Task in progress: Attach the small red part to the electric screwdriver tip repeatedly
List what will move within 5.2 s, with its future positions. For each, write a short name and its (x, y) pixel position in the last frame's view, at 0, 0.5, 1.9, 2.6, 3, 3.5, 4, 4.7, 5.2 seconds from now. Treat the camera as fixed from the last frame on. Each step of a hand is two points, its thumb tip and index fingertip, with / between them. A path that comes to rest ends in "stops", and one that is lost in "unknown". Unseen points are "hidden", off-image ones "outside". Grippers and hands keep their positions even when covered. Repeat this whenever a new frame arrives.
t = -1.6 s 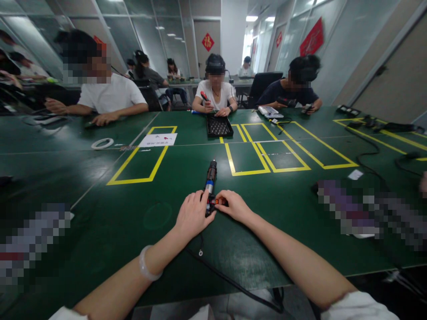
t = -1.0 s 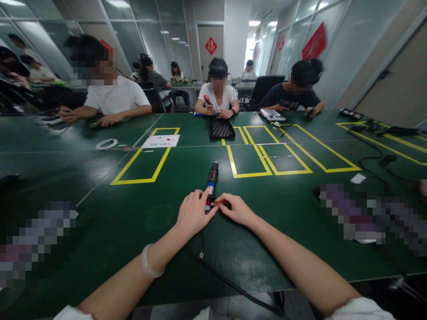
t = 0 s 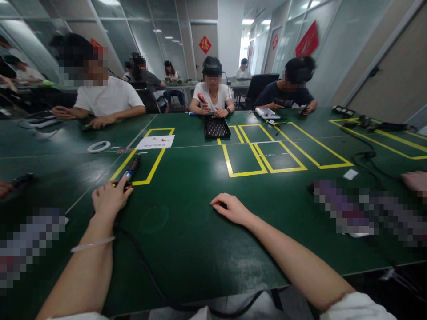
black and blue corded electric screwdriver: (127, 176) (117, 178) (116, 178) (116, 178) (116, 178) (116, 178) (116, 179) (180, 181) (206, 186)
left hand: (134, 188)/(127, 178) (126, 187)/(117, 187) (210, 205)/(211, 203) (210, 205)/(212, 202) (210, 204)/(211, 202) (144, 183)/(133, 176) (129, 191)/(116, 185) (190, 200)/(184, 183) (211, 213)/(210, 192)

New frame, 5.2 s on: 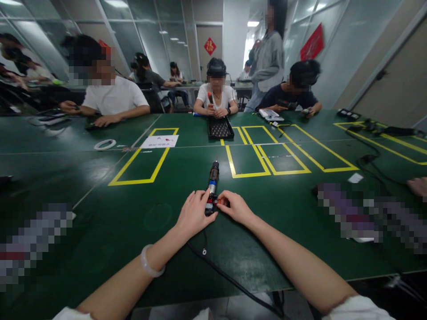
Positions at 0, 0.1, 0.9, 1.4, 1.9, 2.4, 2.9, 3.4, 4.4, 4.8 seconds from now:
black and blue corded electric screwdriver: (213, 186) (213, 185) (213, 185) (202, 179) (138, 173) (129, 173) stops
small red part: (218, 202) (218, 201) (212, 203) (197, 197) (196, 195) (195, 193) (195, 191) (216, 209) (215, 206) (215, 205)
left hand: (215, 212)/(214, 192) (215, 212)/(214, 191) (214, 204)/(209, 186) (198, 196)/(194, 181) (141, 185)/(131, 178) (133, 185)/(124, 186) (193, 193)/(196, 190) (215, 211)/(218, 203) (213, 206)/(214, 205) (152, 180)/(143, 173)
right hand: (218, 205)/(219, 203) (218, 205)/(218, 203) (218, 206)/(213, 204) (220, 207)/(215, 205) (220, 207)/(216, 205) (219, 207)/(215, 206) (218, 208)/(215, 207) (215, 216)/(214, 211) (216, 209)/(216, 206) (217, 208)/(217, 205)

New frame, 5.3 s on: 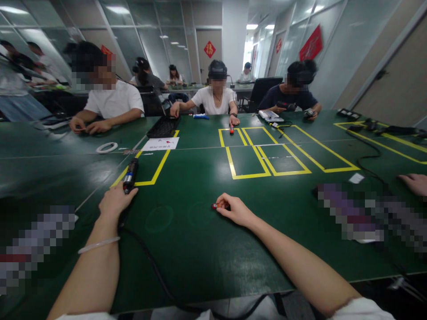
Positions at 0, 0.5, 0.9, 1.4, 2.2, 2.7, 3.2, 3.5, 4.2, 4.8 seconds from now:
black and blue corded electric screwdriver: (129, 178) (154, 176) (197, 183) (211, 188) (212, 187) (192, 180) (145, 176) stops
small red part: (215, 206) (215, 206) (216, 204) (215, 204) (212, 205) (191, 194) (142, 188) (140, 188) (179, 185) (216, 209)
left hand: (138, 187)/(127, 186) (162, 190)/(153, 181) (199, 202)/(196, 186) (213, 211)/(212, 193) (214, 207)/(212, 189) (193, 196)/(189, 181) (147, 187)/(139, 178) (143, 189)/(136, 178) (179, 188)/(181, 185) (215, 209)/(217, 199)

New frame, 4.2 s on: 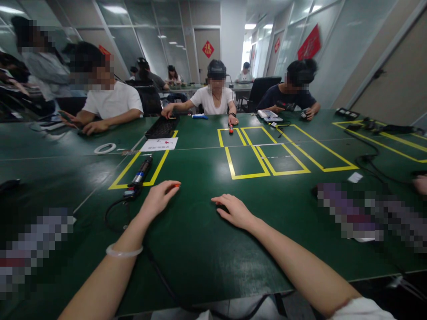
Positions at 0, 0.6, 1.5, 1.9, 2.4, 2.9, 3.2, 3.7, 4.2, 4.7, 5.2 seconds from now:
black and blue corded electric screwdriver: (139, 178) (139, 178) (139, 178) (139, 178) (140, 177) (158, 177) (196, 184) (212, 188) (212, 188) (211, 187) (192, 180)
small red part: (177, 186) (215, 210) (214, 207) (215, 206) (217, 205) (216, 205) (217, 202) (218, 205) (216, 205) (212, 206) (190, 195)
left hand: (177, 189)/(180, 186) (214, 210)/(217, 200) (213, 210)/(214, 208) (184, 189)/(184, 184) (144, 190)/(136, 181) (166, 194)/(157, 183) (201, 204)/(194, 186) (217, 213)/(211, 191) (217, 213)/(212, 191) (215, 208)/(209, 190) (191, 196)/(190, 181)
right hand: (219, 210)/(212, 201) (214, 213)/(216, 212) (215, 211)/(215, 206) (216, 207)/(216, 206) (217, 208)/(216, 204) (217, 208)/(216, 204) (220, 205)/(218, 202) (221, 207)/(220, 205) (219, 207)/(218, 206) stops

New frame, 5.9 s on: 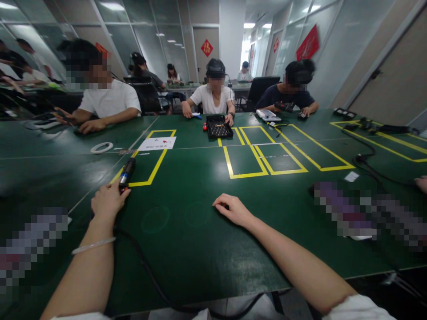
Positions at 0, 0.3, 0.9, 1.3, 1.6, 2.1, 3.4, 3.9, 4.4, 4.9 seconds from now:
black and blue corded electric screwdriver: (125, 176) (125, 177) (123, 180) (123, 180) (123, 180) (123, 180) (129, 177) (184, 178) (212, 188) (211, 189)
small red part: (143, 190) (125, 189) (197, 194) (210, 210) (211, 208) (211, 206) stops
left hand: (130, 188)/(120, 181) (130, 190)/(119, 186) (196, 198)/(201, 191) (209, 211)/(214, 195) (209, 211)/(212, 207) (209, 210)/(211, 206) (140, 189)/(130, 185) (190, 197)/(183, 184) (213, 215)/(212, 195) (213, 215)/(212, 195)
right hand: (218, 207)/(213, 208) (218, 207)/(213, 209) (215, 210)/(210, 205) (212, 214)/(210, 211) (211, 210)/(212, 209) (212, 208)/(213, 207) (212, 207)/(214, 206) (213, 207)/(215, 204) stops

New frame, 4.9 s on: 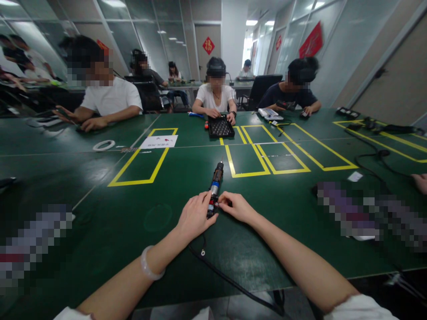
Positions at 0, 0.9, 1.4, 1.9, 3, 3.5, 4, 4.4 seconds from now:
black and blue corded electric screwdriver: (215, 188) (211, 184) (198, 180) (191, 178) (126, 175) stops
small red part: (217, 204) (207, 201) (195, 194) hidden hidden (124, 186) (178, 185) (218, 206)
left hand: (216, 214)/(214, 193) (207, 202)/(207, 186) (200, 200)/(199, 183) (188, 191)/(192, 178) (129, 185)/(120, 188) (130, 186)/(123, 185) (181, 188)/(180, 182) (218, 207)/(220, 196)

